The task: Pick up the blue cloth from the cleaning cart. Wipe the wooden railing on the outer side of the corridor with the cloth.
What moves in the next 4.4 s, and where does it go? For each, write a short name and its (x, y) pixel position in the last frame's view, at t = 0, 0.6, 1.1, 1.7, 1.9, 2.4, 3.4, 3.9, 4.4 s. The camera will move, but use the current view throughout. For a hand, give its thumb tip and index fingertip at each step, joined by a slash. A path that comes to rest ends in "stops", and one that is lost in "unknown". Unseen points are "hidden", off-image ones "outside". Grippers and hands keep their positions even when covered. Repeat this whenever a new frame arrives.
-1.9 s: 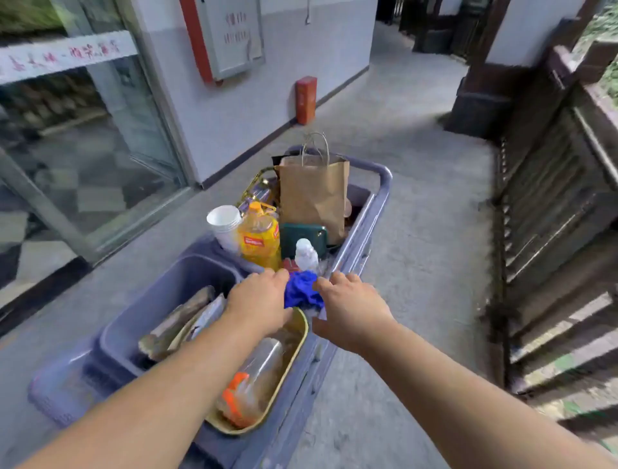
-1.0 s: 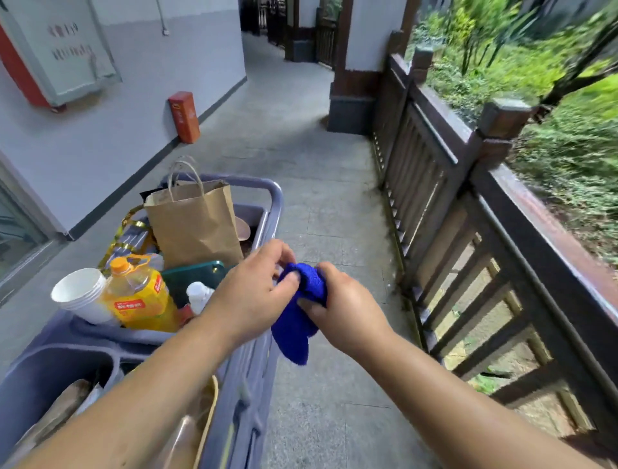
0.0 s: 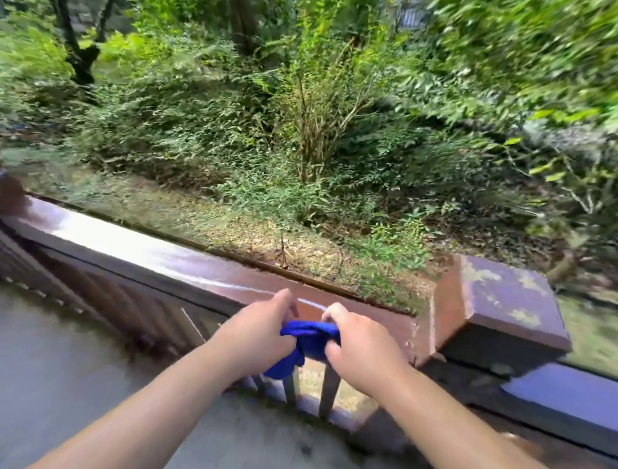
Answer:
blue cloth: (303, 344) (388, 323) (394, 322) (298, 312) (265, 299) (241, 281) (146, 260) (106, 244) (100, 241)
left hand: (288, 338)/(294, 319) (381, 340)/(394, 318) (381, 342)/(384, 337) (280, 305)/(285, 306) (249, 294)/(255, 295) (227, 294)/(236, 274) (127, 272)/(151, 260) (81, 259)/(103, 250) (87, 249)/(111, 240)
right hand: (334, 345)/(328, 328) (375, 365)/(378, 329) (375, 362)/(379, 343) (305, 334)/(330, 283) (276, 324)/(299, 275) (268, 319)/(283, 280) (144, 285)/(180, 243) (139, 273)/(164, 236) (101, 256)/(131, 220)

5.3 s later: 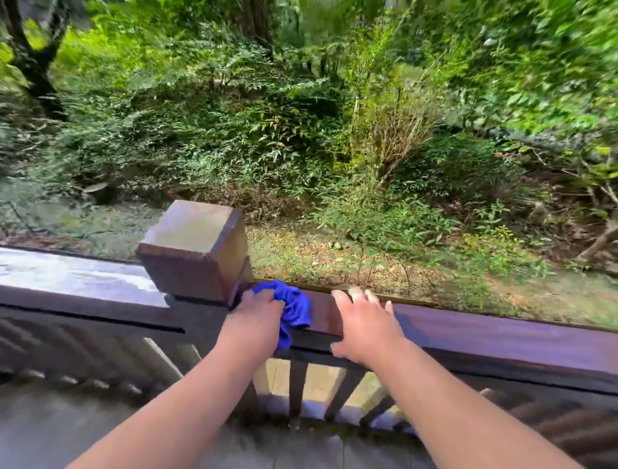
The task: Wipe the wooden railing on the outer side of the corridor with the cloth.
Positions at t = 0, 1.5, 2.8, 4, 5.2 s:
blue cloth: (290, 308) (134, 279) (12, 265) outside outside
left hand: (267, 317)/(279, 305) (112, 265)/(144, 257) outside/(7, 265) outside outside
right hand: (332, 347)/(337, 290) (94, 308)/(151, 270) (64, 303)/(104, 258) outside outside

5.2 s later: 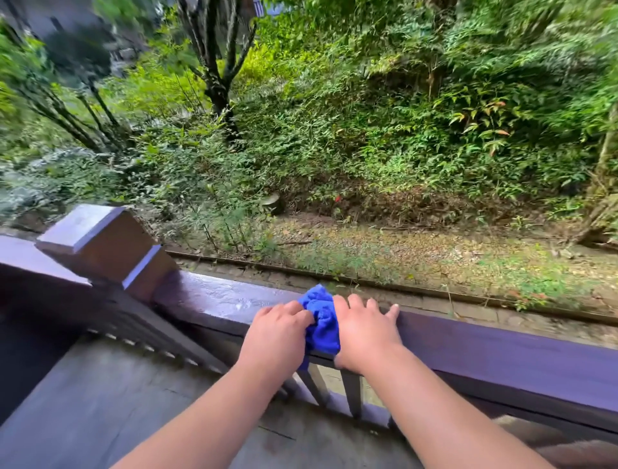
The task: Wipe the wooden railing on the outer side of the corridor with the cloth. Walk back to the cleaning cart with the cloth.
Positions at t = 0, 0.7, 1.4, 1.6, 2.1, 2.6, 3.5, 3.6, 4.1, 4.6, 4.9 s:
blue cloth: (322, 322) (204, 293) (202, 294) (192, 296) (163, 272) (252, 301) hidden hidden hidden hidden hidden
left hand: (294, 340)/(305, 336) (177, 307)/(186, 303) (177, 302)/(182, 303) (171, 310)/(173, 310) (161, 242)/(167, 236) (206, 255)/(211, 255) unknown
right hand: (337, 360)/(339, 300) (329, 351)/(342, 292) (229, 324)/(244, 283) (200, 316)/(214, 283) (169, 262)/(175, 250) (277, 340)/(285, 337) unknown

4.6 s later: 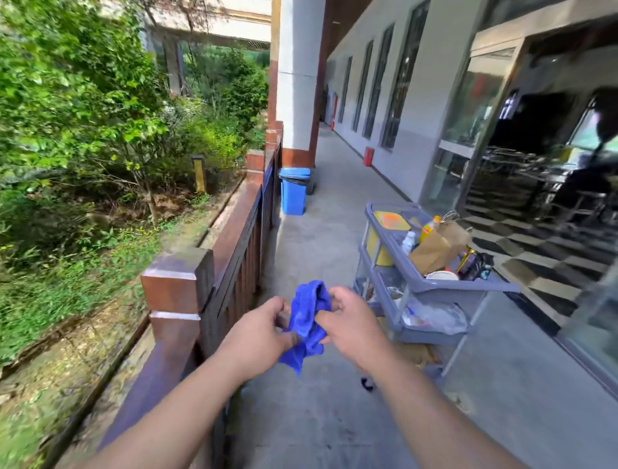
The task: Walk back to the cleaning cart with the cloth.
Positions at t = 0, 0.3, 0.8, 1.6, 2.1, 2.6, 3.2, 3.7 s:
blue cloth: (306, 324) (317, 303) (352, 245) (337, 204) (332, 196) (333, 185) (337, 184) (361, 186)
left hand: (299, 338)/(292, 324) (305, 291)/(301, 285) (343, 231)/(338, 228) (331, 194)/(329, 192) (328, 188)/(327, 185) (334, 174)/(333, 173) (337, 178)/(340, 174) (362, 182)/(365, 180)
right hand: (314, 317)/(308, 303) (329, 289)/(327, 279) (356, 241)/(358, 234) (341, 201)/(344, 199) (337, 198)/(340, 194) (343, 187)/(344, 188) (340, 182)/(342, 181) (367, 187)/(368, 186)

